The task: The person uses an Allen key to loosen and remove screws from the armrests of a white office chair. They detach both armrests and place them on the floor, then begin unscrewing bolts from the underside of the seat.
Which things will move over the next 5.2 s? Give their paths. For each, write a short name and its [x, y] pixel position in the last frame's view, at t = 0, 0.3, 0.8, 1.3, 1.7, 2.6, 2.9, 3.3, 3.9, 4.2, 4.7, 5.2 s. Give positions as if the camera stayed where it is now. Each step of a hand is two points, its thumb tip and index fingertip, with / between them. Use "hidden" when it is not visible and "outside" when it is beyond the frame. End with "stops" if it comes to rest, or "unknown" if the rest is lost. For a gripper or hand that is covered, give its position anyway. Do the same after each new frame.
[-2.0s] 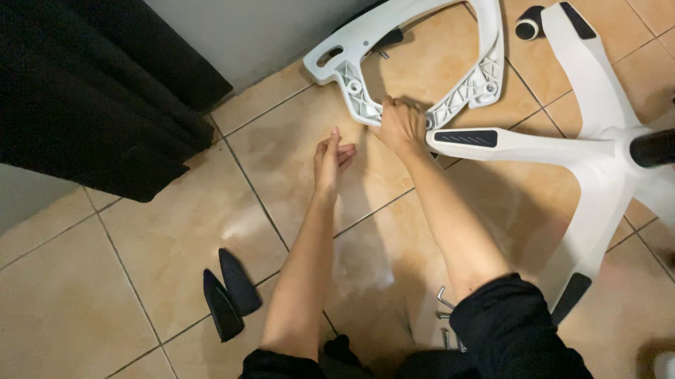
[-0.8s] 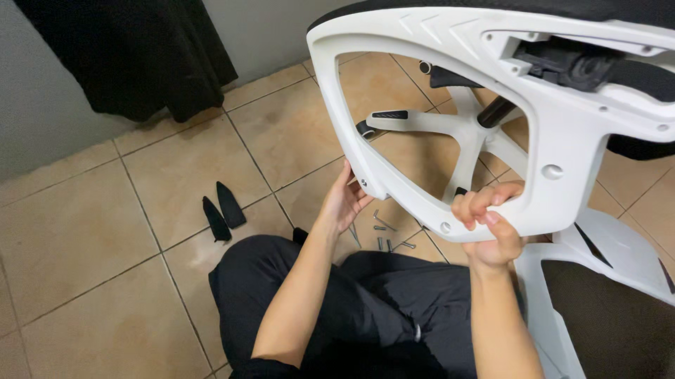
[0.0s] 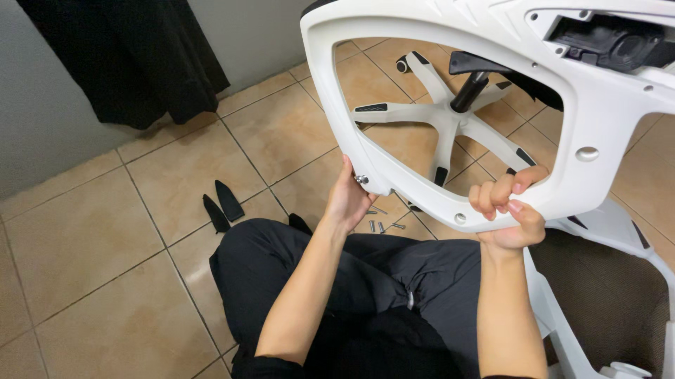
white loop armrest with black pad: [475, 111] [485, 120] [444, 151] [450, 175] [599, 241] [655, 341] [667, 378] outside [323, 154] [252, 143] [258, 135] [248, 127]
silver screw: [362, 179] [369, 180] [387, 188] [363, 210] [343, 213] [362, 208] stops
left hand: [343, 155]/[370, 153] [355, 162]/[378, 164] [383, 188]/[384, 183] [356, 210]/[358, 209] [341, 214]/[339, 210] [481, 254]/[481, 245] [507, 286]/[508, 278] [547, 291]/[527, 272] [260, 168]/[242, 163] [209, 164]/[187, 167] [218, 153]/[191, 154] [315, 89]/[317, 82]
right hand: [516, 208]/[518, 193] [487, 230]/[495, 212] [438, 241]/[438, 238] [463, 255]/[470, 242] [550, 317]/[565, 306] outside outside outside [385, 184]/[385, 181] [310, 154]/[314, 155] [307, 151]/[319, 161] [339, 142]/[343, 146]

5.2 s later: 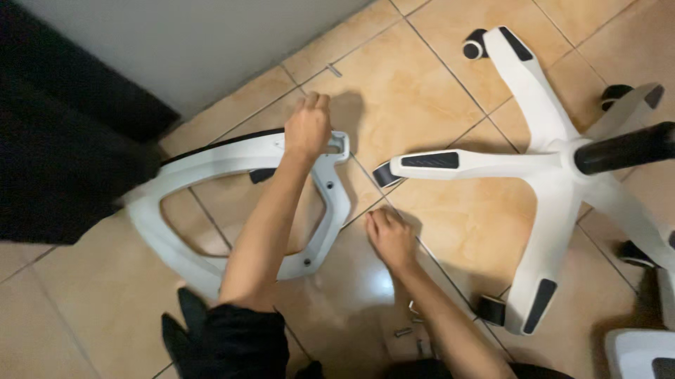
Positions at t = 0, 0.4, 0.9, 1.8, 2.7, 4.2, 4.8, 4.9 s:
silver Allen key: [413, 308] [413, 308] [413, 308] hidden hidden hidden outside outside
silver screw: [334, 71] [356, 167] [387, 308] outside hidden hidden hidden hidden
left hand: [318, 123]/[320, 111] [327, 105]/[328, 100] [385, 289]/[379, 283] outside unknown
right hand: [368, 222]/[375, 226] [363, 225]/[368, 228] [395, 285]/[400, 290] outside outside [425, 316]/[420, 311] outside outside

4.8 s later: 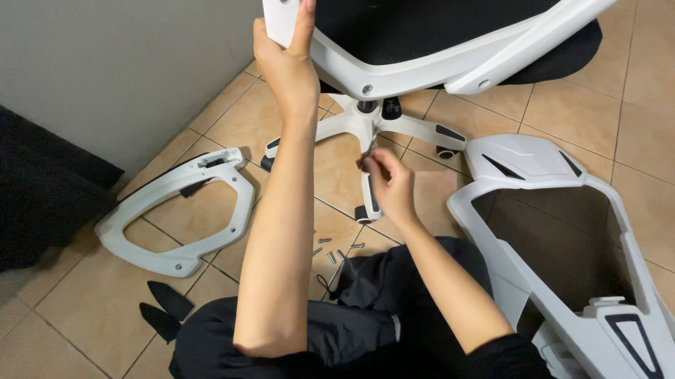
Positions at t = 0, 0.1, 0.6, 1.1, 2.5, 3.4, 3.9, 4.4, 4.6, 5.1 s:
black office chair seat: [432, 26] [434, 25] [420, 23] [416, 27] stops
silver Allen key: [371, 156] [375, 131] [372, 113] [366, 116] [368, 116] [381, 85] [375, 112] [397, 125] [377, 126] [364, 109]
left hand: [307, 3]/[295, 31] [312, 3]/[300, 29] [324, 14]/[307, 37] [324, 18]/[309, 38] stops
right hand: [369, 162]/[365, 159] [374, 143]/[370, 139] [366, 128]/[359, 126] [360, 126]/[351, 122] [358, 125]/[352, 122] [378, 66]/[379, 53] [351, 139]/[355, 134] [375, 134]/[379, 129] [364, 132]/[362, 131] [354, 108]/[352, 112]

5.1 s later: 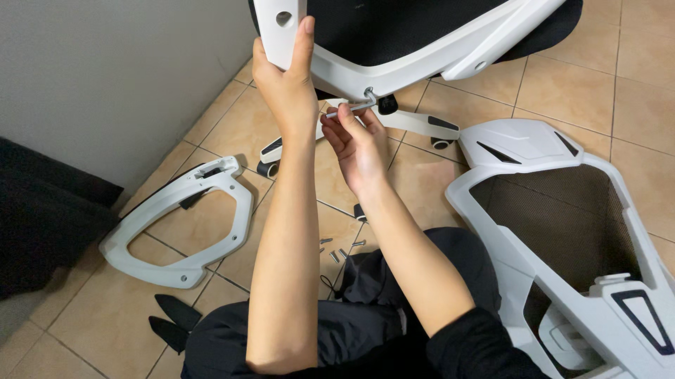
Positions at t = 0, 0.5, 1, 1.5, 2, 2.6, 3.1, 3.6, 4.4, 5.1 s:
white loop armrest with black pad: [399, 32] [398, 35] [399, 35] [400, 35] [398, 37] [397, 32] [402, 22] [407, 18] [396, 18] [408, 21]
black office chair seat: [404, 24] [403, 27] [404, 26] [405, 27] [403, 29] [405, 22] [432, 2] outside outside outside
silver Allen key: [353, 107] [351, 112] [354, 115] [352, 109] [354, 117] [389, 97] [347, 10] [346, 8] [343, 9] [363, 11]
left hand: [306, 23]/[298, 39] [306, 25]/[298, 40] [307, 27]/[297, 40] [307, 25]/[299, 42] [306, 27]/[297, 39] [306, 26]/[296, 40] [303, 23]/[291, 37] [387, 144]/[344, 125] [541, 331]/[506, 305] [314, 43]/[271, 21]
right hand: [345, 107]/[343, 111] [341, 111]/[338, 113] [346, 115]/[340, 115] [346, 107]/[338, 106] [343, 121]/[339, 123] [413, 94]/[408, 85] [363, 22]/[369, 25] [362, 23]/[372, 26] [359, 24]/[368, 30] [379, 26]/[382, 29]

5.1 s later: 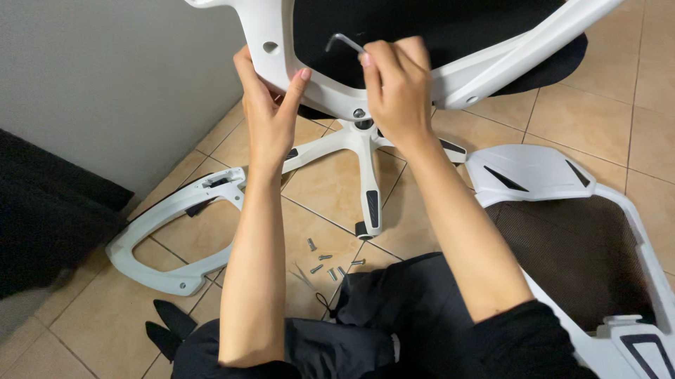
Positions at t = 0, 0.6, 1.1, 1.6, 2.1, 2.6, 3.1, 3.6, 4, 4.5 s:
white loop armrest with black pad: [392, 53] [399, 60] [398, 59] [397, 60] [399, 61] [399, 59] [399, 61] [399, 57] [395, 53] [383, 41]
black office chair seat: [422, 29] [409, 51] [408, 51] [408, 52] [409, 53] [410, 50] [410, 52] [408, 46] [407, 42] [402, 32]
silver Allen key: [349, 43] [367, 137] [361, 136] [356, 132] [359, 135] [374, 134] [381, 109] [342, 173] [441, 150] [487, 118]
left hand: [304, 70]/[265, 48] [314, 60]/[275, 46] [314, 62]/[273, 45] [314, 62]/[275, 47] [315, 61]/[276, 46] [314, 61]/[276, 48] [316, 64]/[278, 49] [315, 63]/[276, 48] [310, 64]/[270, 48] [305, 62]/[259, 37]
right hand: [364, 56]/[367, 60] [356, 148]/[351, 147] [344, 146]/[340, 146] [343, 146]/[338, 148] [348, 149]/[339, 155] [378, 147]/[372, 148] [382, 98]/[391, 84] [353, 161]/[351, 159] [446, 143]/[443, 135] [480, 103]/[488, 115]

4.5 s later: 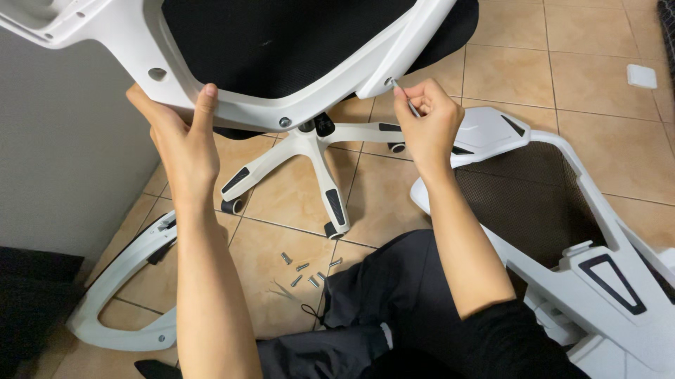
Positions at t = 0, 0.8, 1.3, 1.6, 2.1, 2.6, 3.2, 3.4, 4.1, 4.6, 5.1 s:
silver Allen key: [407, 102] [401, 103] [405, 102] [398, 97] [401, 97] [398, 101] [397, 101] [397, 99] [398, 92] stops
left hand: [210, 89]/[154, 74] [212, 89]/[153, 77] [213, 90]/[158, 77] [214, 91]/[163, 81] [217, 91]/[163, 79] [214, 91]/[161, 79] [215, 92]/[162, 77] [214, 93]/[163, 82] [215, 94]/[156, 80] [217, 87]/[180, 78] [220, 92]/[172, 73]
right hand: [397, 89]/[407, 100] [385, 89]/[399, 96] [390, 81]/[398, 92] [390, 88]/[403, 92] [412, 91]/[395, 106] [395, 106]/[393, 84] [406, 105]/[386, 104] [403, 107]/[386, 112] [403, 95]/[395, 111] [413, 101]/[398, 109] [407, 99]/[392, 108]

